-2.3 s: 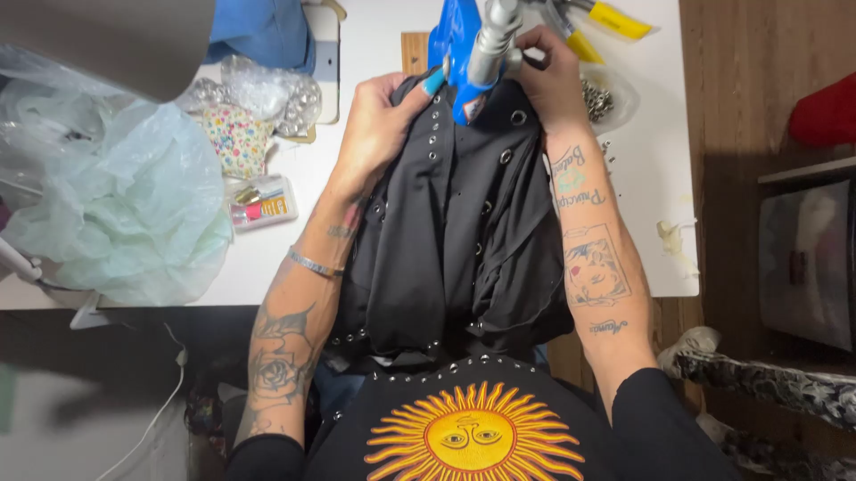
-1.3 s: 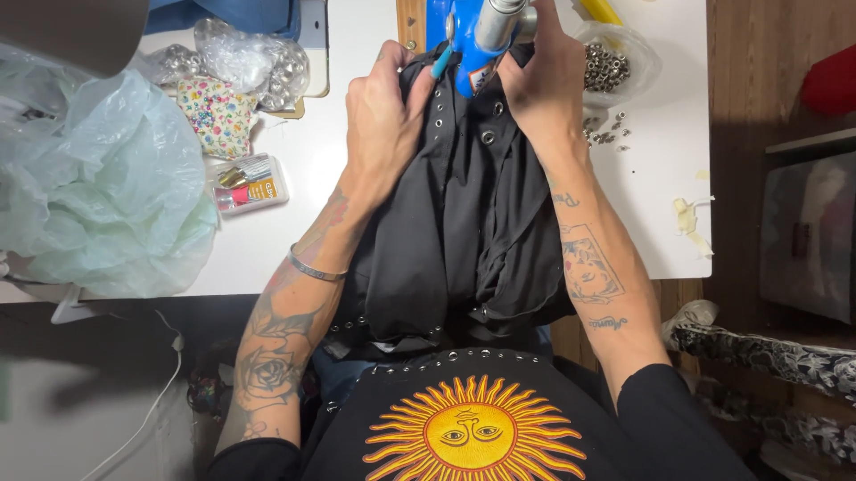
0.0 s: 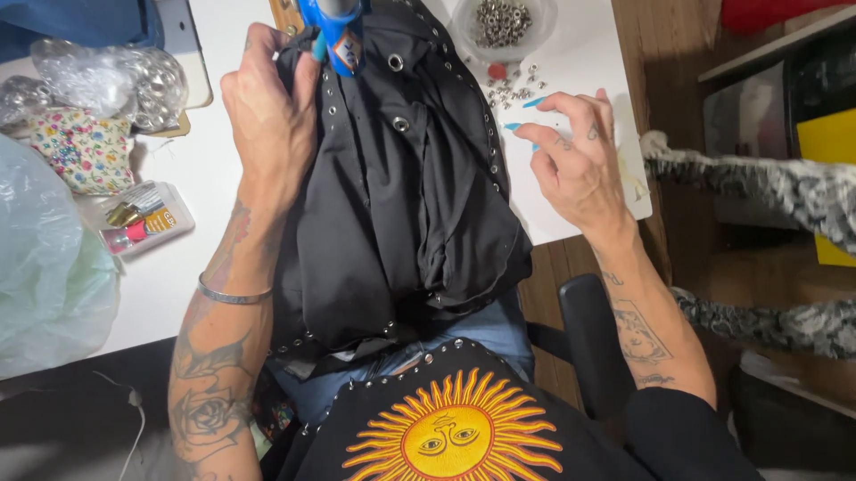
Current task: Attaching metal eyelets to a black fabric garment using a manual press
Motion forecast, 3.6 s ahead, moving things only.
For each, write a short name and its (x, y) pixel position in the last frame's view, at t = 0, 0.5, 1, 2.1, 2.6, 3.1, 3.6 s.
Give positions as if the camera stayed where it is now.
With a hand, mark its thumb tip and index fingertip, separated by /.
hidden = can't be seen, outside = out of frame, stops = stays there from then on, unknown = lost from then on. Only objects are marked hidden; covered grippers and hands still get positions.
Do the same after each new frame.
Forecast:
black garment with eyelets: (395, 187) (403, 195) (403, 196) (367, 225) stops
small metal washer ring: (535, 147) (535, 147) (568, 192) (335, 48) (327, 67) stops
right hand: (551, 138)/(521, 133) (557, 210)/(561, 171) (569, 235)/(568, 200) (352, 76)/(355, 79) (353, 91)/(340, 68) (351, 91)/(348, 76) (344, 94)/(335, 67)

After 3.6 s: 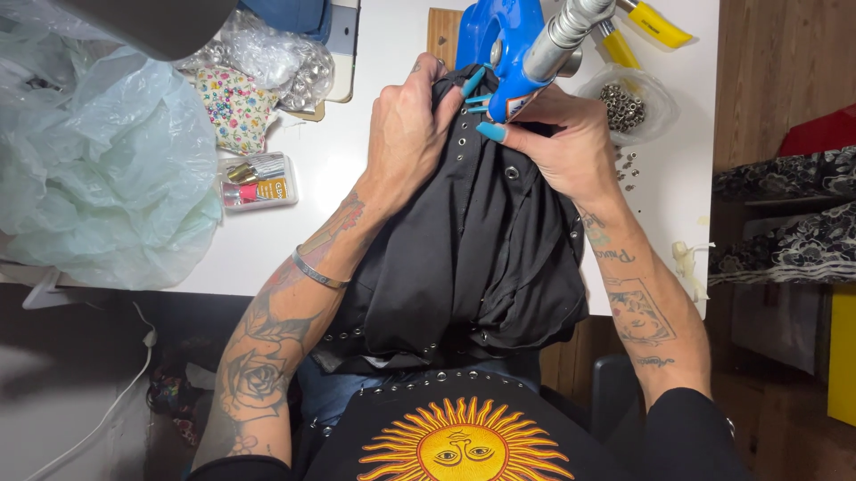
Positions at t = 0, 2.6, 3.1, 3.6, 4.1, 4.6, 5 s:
black garment with eyelets: (461, 243) (458, 234) (459, 233) (463, 232) (468, 224) (484, 217) (478, 227)
metal lever of the blue press: hidden hidden (612, 167) outside outside outside outside
left hand: (456, 89)/(441, 89) (443, 85)/(429, 81) (445, 82)/(431, 76) (447, 77)/(430, 82) (457, 69)/(441, 82) (478, 36)/(473, 59) (480, 50)/(461, 75)

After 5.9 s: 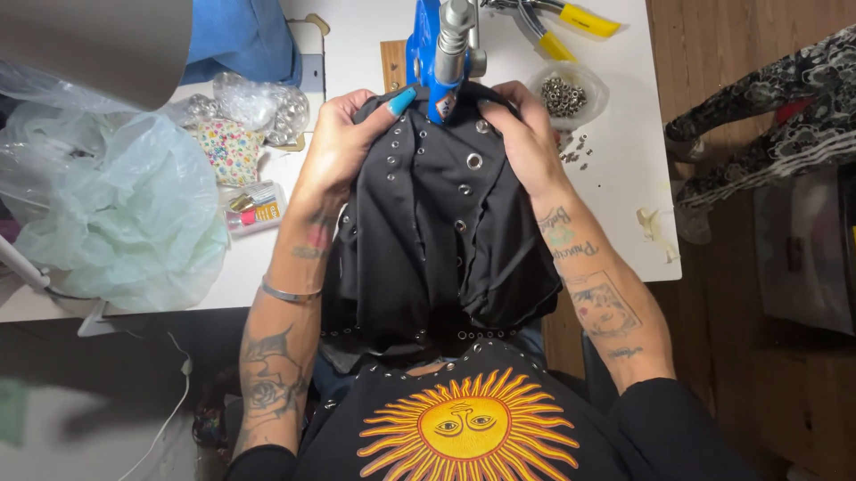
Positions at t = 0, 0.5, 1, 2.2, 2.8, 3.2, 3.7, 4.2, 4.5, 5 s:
black garment with eyelets: (439, 227) (452, 267) (462, 296) (452, 292) (455, 293) (454, 294) (447, 295) (444, 300) (443, 300) (441, 294)
small metal eyelet: hidden hidden hidden hidden (567, 151) (576, 145) (519, 125) (431, 128) stops
left hand: (402, 105)/(389, 120) (447, 228)/(439, 236) (449, 280)/(430, 287) (446, 277)/(425, 286) (449, 280)/(429, 286) (448, 279)/(428, 285) (443, 282)/(427, 290) (440, 284)/(426, 292) (441, 282)/(425, 291) (441, 280)/(432, 290)
right hand: (477, 101)/(478, 96) (482, 218)/(484, 230) (572, 163)/(607, 150) (563, 150)/(571, 136) (575, 157)/(583, 157) (582, 147)/(586, 147) (530, 141)/(533, 129) (436, 123)/(440, 113) (442, 126)/(449, 115) (577, 97)/(561, 76)

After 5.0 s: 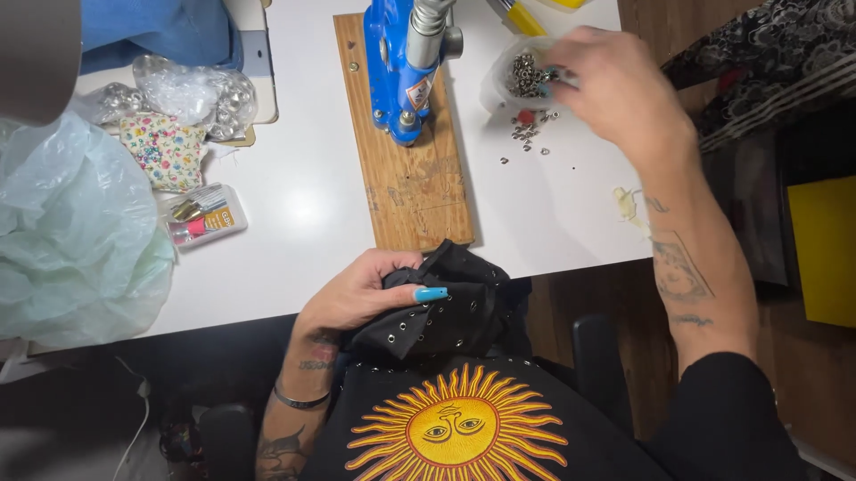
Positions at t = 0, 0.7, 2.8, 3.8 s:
black garment with eyelets: (431, 305) (432, 308) (445, 305) (423, 281)
left hand: (429, 290)/(420, 300) (431, 290)/(412, 301) (434, 292)/(418, 298) (399, 189)/(392, 209)
right hand: (559, 82)/(541, 59) (561, 54)/(540, 53) unknown

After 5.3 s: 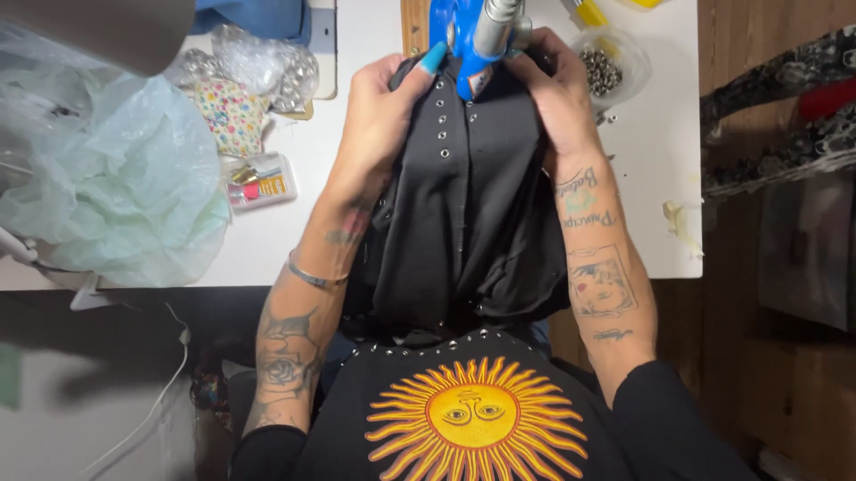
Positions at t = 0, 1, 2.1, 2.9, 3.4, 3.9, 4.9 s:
black garment with eyelets: (461, 207) (451, 204) (466, 205) (485, 199) (476, 210) (477, 208) (453, 221)
small metal washer ring: hidden hidden hidden hidden (621, 199) (623, 244) (444, 87)
left hand: (437, 63)/(428, 88) (432, 50)/(418, 66) (435, 63)/(417, 52) (433, 57)/(414, 55) (425, 53)/(407, 68) (430, 56)/(420, 61) (435, 71)/(417, 57)
right hand: (505, 59)/(508, 55) (505, 53)/(517, 56) (497, 106)/(491, 84) (616, 229)/(628, 183) (619, 257)/(619, 218) (635, 263)/(636, 264) (463, 107)/(463, 100)

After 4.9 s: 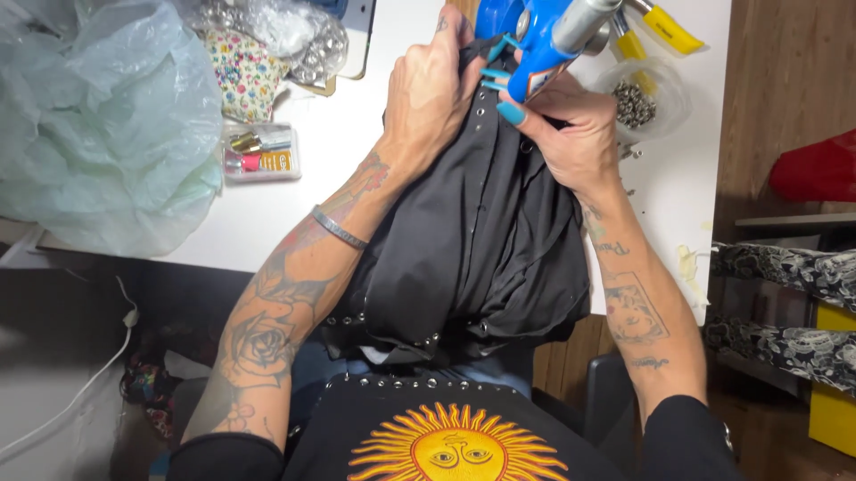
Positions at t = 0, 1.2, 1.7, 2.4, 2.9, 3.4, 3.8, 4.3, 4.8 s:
metal lever of the blue press: hidden hidden hidden (669, 134) (682, 98) outside hidden hidden hidden
left hand: (476, 64)/(461, 44) (480, 61)/(462, 48) (480, 62)/(461, 45) (479, 62)/(461, 46) (482, 55)/(464, 41) (469, 54)/(456, 45) (482, 19)/(475, 28) (492, 14)/(481, 38) (493, 24)/(483, 38)
right hand: (504, 106)/(505, 99) (524, 119)/(532, 72) unknown

